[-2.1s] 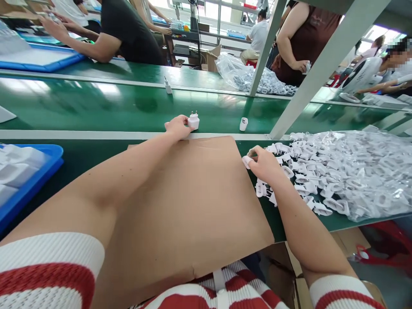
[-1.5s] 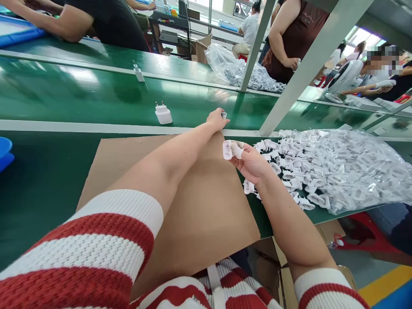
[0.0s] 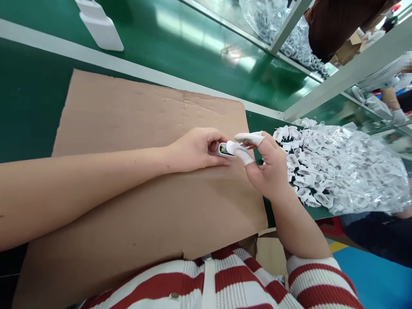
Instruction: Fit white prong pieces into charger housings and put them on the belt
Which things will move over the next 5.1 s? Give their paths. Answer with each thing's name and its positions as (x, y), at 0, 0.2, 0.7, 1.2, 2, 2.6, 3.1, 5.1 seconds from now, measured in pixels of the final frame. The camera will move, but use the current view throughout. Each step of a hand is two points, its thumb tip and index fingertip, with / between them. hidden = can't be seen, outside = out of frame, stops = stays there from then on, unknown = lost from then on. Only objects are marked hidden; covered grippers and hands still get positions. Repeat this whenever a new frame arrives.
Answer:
white charger housing: (224, 149) (219, 150) (216, 151) (213, 151) (211, 152) (216, 149) (233, 153) hidden
white prong piece: (232, 147) (222, 148) (216, 147) (208, 148) (195, 149) (221, 148) (234, 163) hidden
left hand: (232, 163)/(230, 151) (230, 160)/(223, 158) (228, 159)/(214, 157) (229, 160)/(214, 157) (226, 159)/(217, 157) (227, 152)/(225, 149) (231, 153)/(234, 142) (205, 75)/(209, 19)
right hand: (241, 150)/(236, 139) (237, 151)/(229, 139) (235, 150)/(225, 140) (235, 151)/(226, 139) (234, 148)/(227, 143) (228, 150)/(233, 126) (237, 154)/(237, 140) (256, 144)/(260, 138)

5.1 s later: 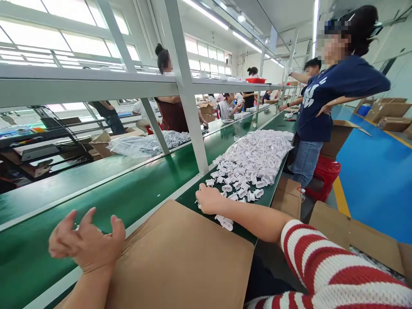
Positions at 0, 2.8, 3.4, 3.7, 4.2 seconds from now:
white charger housing: (182, 220) (182, 220) (182, 220) (182, 220) (141, 199)
left hand: (126, 225)/(104, 207) (107, 228)/(104, 222) (136, 217)/(132, 213) (144, 217)/(127, 216) (151, 200)/(135, 199)
right hand: (202, 207)/(201, 200) (302, 209)/(300, 212) (240, 182)/(239, 185) (210, 196)/(201, 199) (201, 199)/(191, 200)

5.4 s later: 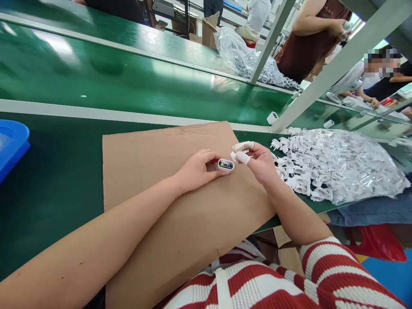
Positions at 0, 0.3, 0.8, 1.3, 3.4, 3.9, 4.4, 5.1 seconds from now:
white charger housing: (225, 165) (224, 166) (217, 166) (219, 168) hidden (155, 95) stops
white prong piece: (236, 156) (235, 154) (220, 162) (223, 163) hidden (150, 85) stops
white charger housing: (272, 118) (272, 118) (272, 118) (272, 118) hidden (240, 153) (238, 157) (233, 160)
white prong piece: hidden hidden hidden hidden (273, 172) (257, 149) (244, 151) (234, 156)
right hand: (234, 155)/(235, 149) (238, 160)/(236, 146) (236, 165)/(226, 158) (237, 167)/(233, 167) (245, 170)/(236, 169) (247, 155)/(246, 146) (249, 156)/(245, 148) (246, 159)/(236, 151)

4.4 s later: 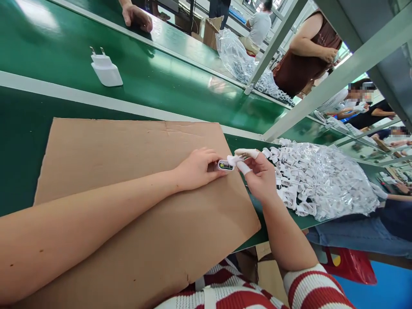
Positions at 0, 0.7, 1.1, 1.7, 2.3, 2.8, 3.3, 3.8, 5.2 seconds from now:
white charger housing: (225, 165) (213, 169) (207, 169) (208, 167) (239, 172) (240, 160) (191, 95) outside outside
white prong piece: (232, 160) (221, 164) (218, 165) (217, 165) (236, 167) (232, 153) (188, 88) outside outside
white charger housing: (254, 118) (254, 118) (254, 118) (254, 118) (254, 118) (254, 118) (254, 118) (238, 109) (219, 172)
white prong piece: hidden hidden hidden hidden hidden hidden (261, 155) (246, 145) (221, 167)
left hand: (227, 173)/(224, 167) (227, 175)/(223, 172) (227, 175)/(222, 173) (227, 174)/(221, 173) (224, 170)/(225, 160) (224, 161)/(220, 156) (186, 101)/(175, 88) (226, 115)/(223, 110) (228, 177)/(226, 171)
right hand: (239, 164)/(235, 155) (235, 167)/(225, 157) (237, 168)/(224, 159) (238, 172)/(226, 167) (233, 169)/(228, 159) (237, 158)/(238, 142) (258, 160)/(253, 149) (248, 145)/(247, 142) (232, 170)/(228, 169)

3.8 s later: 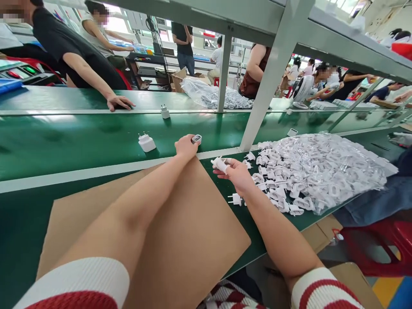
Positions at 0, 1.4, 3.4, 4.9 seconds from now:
white charger housing: (196, 139) (177, 204) (46, 157) (46, 157)
white prong piece: (218, 164) (194, 195) (32, 150) (32, 150)
left hand: (200, 142)/(198, 139) (205, 201)/(204, 195) (193, 197)/(194, 188) (196, 202)/(196, 180)
right hand: (216, 165)/(217, 162) (207, 193)/(204, 193) (262, 201)/(275, 196) (250, 146)/(251, 142)

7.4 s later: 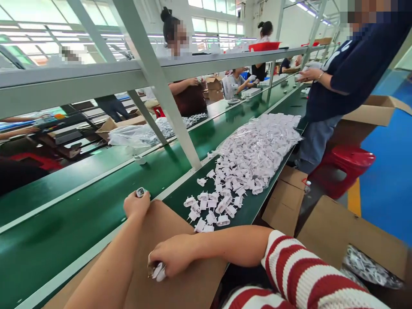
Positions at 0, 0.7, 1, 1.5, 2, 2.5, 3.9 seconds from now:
white charger housing: (140, 192) (178, 241) (191, 227) (194, 227) (194, 226) (192, 222) (199, 230)
white prong piece: (156, 271) (153, 259) (151, 253) (154, 256) (156, 253) (153, 252) (130, 264)
left hand: (148, 191)/(144, 193) (166, 256)/(163, 240) (162, 256)/(165, 247) (161, 257)/(164, 250) (162, 256)/(163, 251) (159, 256)/(161, 250) (117, 273)/(146, 268)

